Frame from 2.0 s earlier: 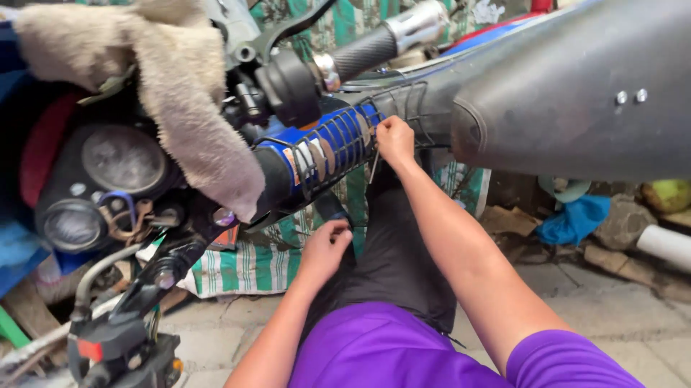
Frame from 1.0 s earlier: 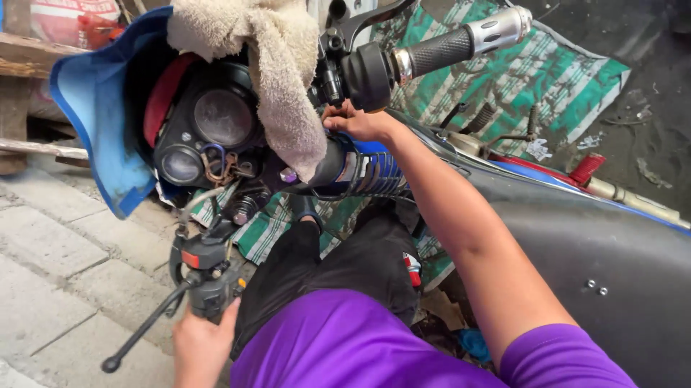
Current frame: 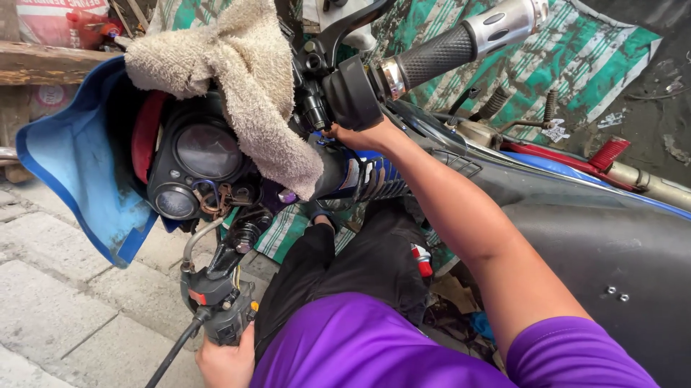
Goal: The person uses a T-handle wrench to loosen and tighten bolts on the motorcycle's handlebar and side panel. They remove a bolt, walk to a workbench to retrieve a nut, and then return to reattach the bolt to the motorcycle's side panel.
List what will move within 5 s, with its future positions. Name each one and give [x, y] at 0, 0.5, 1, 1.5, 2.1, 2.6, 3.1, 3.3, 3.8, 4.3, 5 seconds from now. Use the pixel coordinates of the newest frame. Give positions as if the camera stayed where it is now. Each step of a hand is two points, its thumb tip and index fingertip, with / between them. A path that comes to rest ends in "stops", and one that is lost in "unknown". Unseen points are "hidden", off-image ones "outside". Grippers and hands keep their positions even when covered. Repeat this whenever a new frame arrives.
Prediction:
right hand: [339, 118]/[323, 113] [329, 130]/[323, 131] [330, 132]/[325, 130] [359, 119]/[340, 120] [350, 117]/[351, 114] [332, 145]/[339, 147] [329, 126]/[332, 130] [329, 123]/[328, 122] [328, 128]/[328, 123] [320, 124]/[340, 134] [356, 161]/[337, 132]

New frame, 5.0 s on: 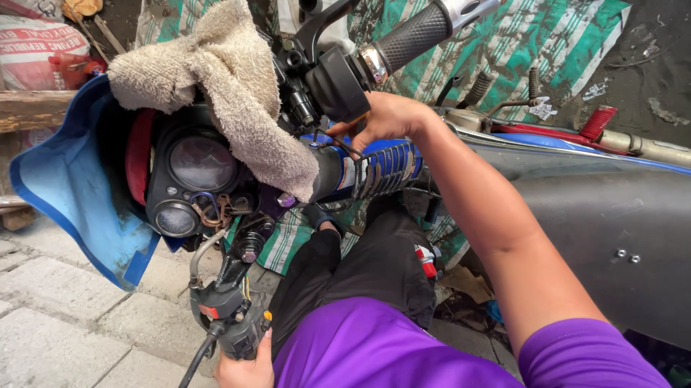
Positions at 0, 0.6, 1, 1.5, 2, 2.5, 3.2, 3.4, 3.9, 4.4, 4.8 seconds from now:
motorcycle handlebar with gauges: [269, 202] [273, 200] [271, 200] [271, 202] [278, 192] [278, 183] [263, 205] [256, 212] [258, 218] [259, 197] [259, 197]
black L-shaped hex key: hidden hidden hidden hidden hidden hidden hidden hidden hidden [473, 320] [636, 342]
left hand: [268, 330]/[245, 336] [270, 329]/[245, 332] [270, 331]/[246, 339] [269, 333]/[245, 340] [273, 321]/[249, 322] [275, 315]/[254, 316] [295, 339]/[289, 326] [277, 349]/[274, 338] [255, 348]/[250, 341] [250, 319]/[249, 310] [271, 317]/[272, 298]
right hand: [353, 159]/[330, 134] [329, 128]/[323, 136] [325, 125]/[326, 126] [319, 129]/[323, 136] [318, 129]/[313, 134] [331, 119]/[333, 114] [342, 121]/[343, 118] [366, 85]/[375, 60] [432, 272]/[439, 264] [462, 314]/[454, 320] [619, 357]/[618, 353]

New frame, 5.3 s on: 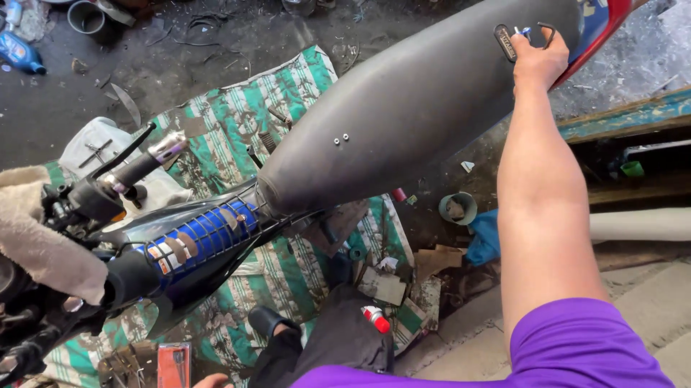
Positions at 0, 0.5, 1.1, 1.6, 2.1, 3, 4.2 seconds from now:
black L-shaped hex key: [548, 33] [518, 28] [422, 144] [301, 287] [245, 345] outside outside
blue-headed bolt: [521, 32] [519, 37] [413, 155] [292, 301] [223, 372] outside outside
blue-headed bolt: hidden hidden hidden [301, 314] [245, 374] hidden hidden
left hand: [241, 370]/[236, 361] [264, 362]/[259, 359] [307, 295]/[311, 289] [270, 315]/[272, 297] [206, 383]/[198, 372] outside outside
right hand: [518, 34]/[539, 28] [514, 39]/[524, 29] [416, 162]/[416, 152] [303, 301]/[283, 291] [236, 360]/[232, 353] outside outside

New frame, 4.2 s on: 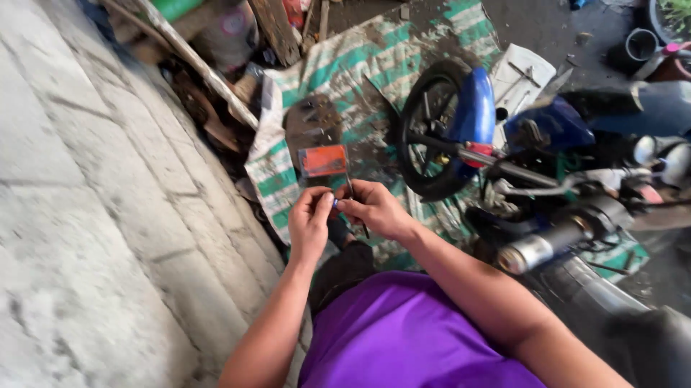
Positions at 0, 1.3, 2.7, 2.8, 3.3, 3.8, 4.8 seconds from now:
black L-shaped hex key: [354, 199] outside outside outside outside outside outside
blue-headed bolt: [336, 203] outside outside outside outside outside outside
left hand: [328, 195]/[330, 192] outside outside outside outside outside outside
right hand: [338, 202]/[337, 201] outside outside outside outside outside outside

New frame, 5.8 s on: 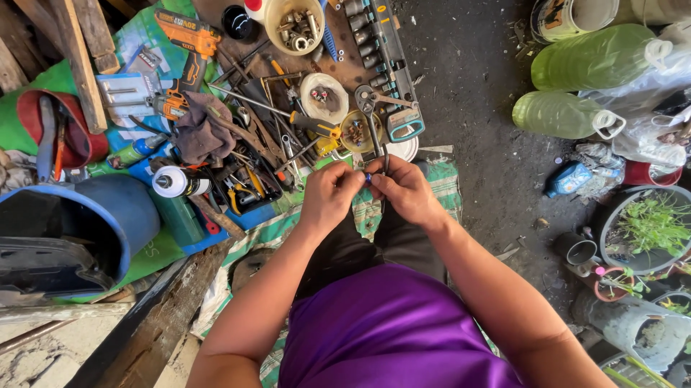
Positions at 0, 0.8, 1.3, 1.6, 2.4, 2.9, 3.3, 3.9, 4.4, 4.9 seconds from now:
black L-shaped hex key: [385, 165] [382, 146] [368, 112] [365, 108] [367, 105] [371, 104] [372, 104] [373, 107] [374, 110] [375, 131]
blue-headed bolt: [367, 178] [362, 158] [348, 123] [344, 121] [346, 117] [351, 115] [351, 114] [350, 114] [351, 119] [354, 139]
small metal nut: hidden [354, 160] hidden hidden hidden [343, 117] [343, 115] [343, 112] [344, 116] [348, 138]
left hand: [363, 174]/[352, 190] [356, 145]/[346, 172] [338, 113]/[335, 141] [334, 106]/[333, 139] [338, 114]/[334, 142] [325, 115]/[338, 119] [307, 97]/[335, 97] [328, 136]/[342, 104] [340, 123]/[344, 116] [344, 144]/[350, 137]
right hand: [372, 179]/[367, 173] [370, 157]/[364, 151] [354, 123]/[349, 116] [352, 120]/[348, 114] [354, 118]/[349, 111] [358, 116]/[354, 110] [358, 117]/[355, 110] [357, 117]/[353, 111] [357, 121]/[355, 115] [361, 142]/[359, 135]

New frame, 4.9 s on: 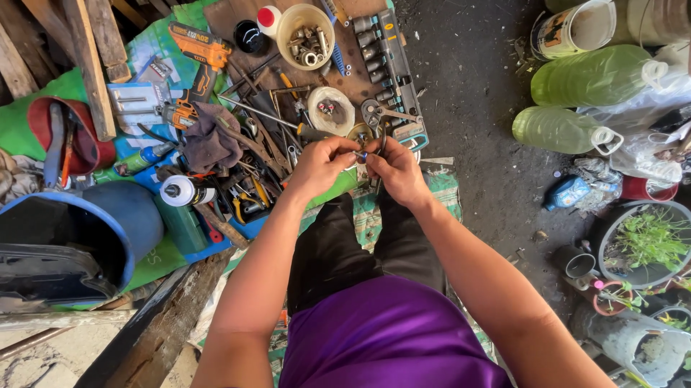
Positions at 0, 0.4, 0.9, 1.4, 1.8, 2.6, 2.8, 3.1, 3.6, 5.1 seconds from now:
black L-shaped hex key: [382, 147] [383, 158] [382, 163] [392, 176] [395, 168] [394, 176] [396, 178] [409, 184] [419, 163] [415, 166]
blue-headed bolt: [362, 154] [364, 168] [363, 172] [375, 176] [378, 163] [375, 168] [376, 170] [356, 135] [379, 138] [366, 141]
blue-headed bolt: hidden hidden hidden hidden hidden hidden hidden [357, 151] [392, 151] [370, 156]
left hand: [353, 159]/[358, 153] [361, 157]/[358, 169] [349, 163]/[351, 177] [342, 125]/[330, 138] [357, 157]/[363, 146] [373, 170]/[376, 159] [372, 164]/[375, 159] [356, 134]/[363, 131] [379, 133]/[390, 133] [365, 135]/[374, 137]
right hand: [368, 157]/[367, 150] [370, 170]/[368, 162] [368, 173]/[367, 166] [381, 177]/[379, 172] [385, 165]/[382, 159] [378, 172]/[377, 170] [382, 174]/[381, 174] [397, 175]/[398, 173] [401, 157]/[402, 152] [397, 161]/[397, 156]

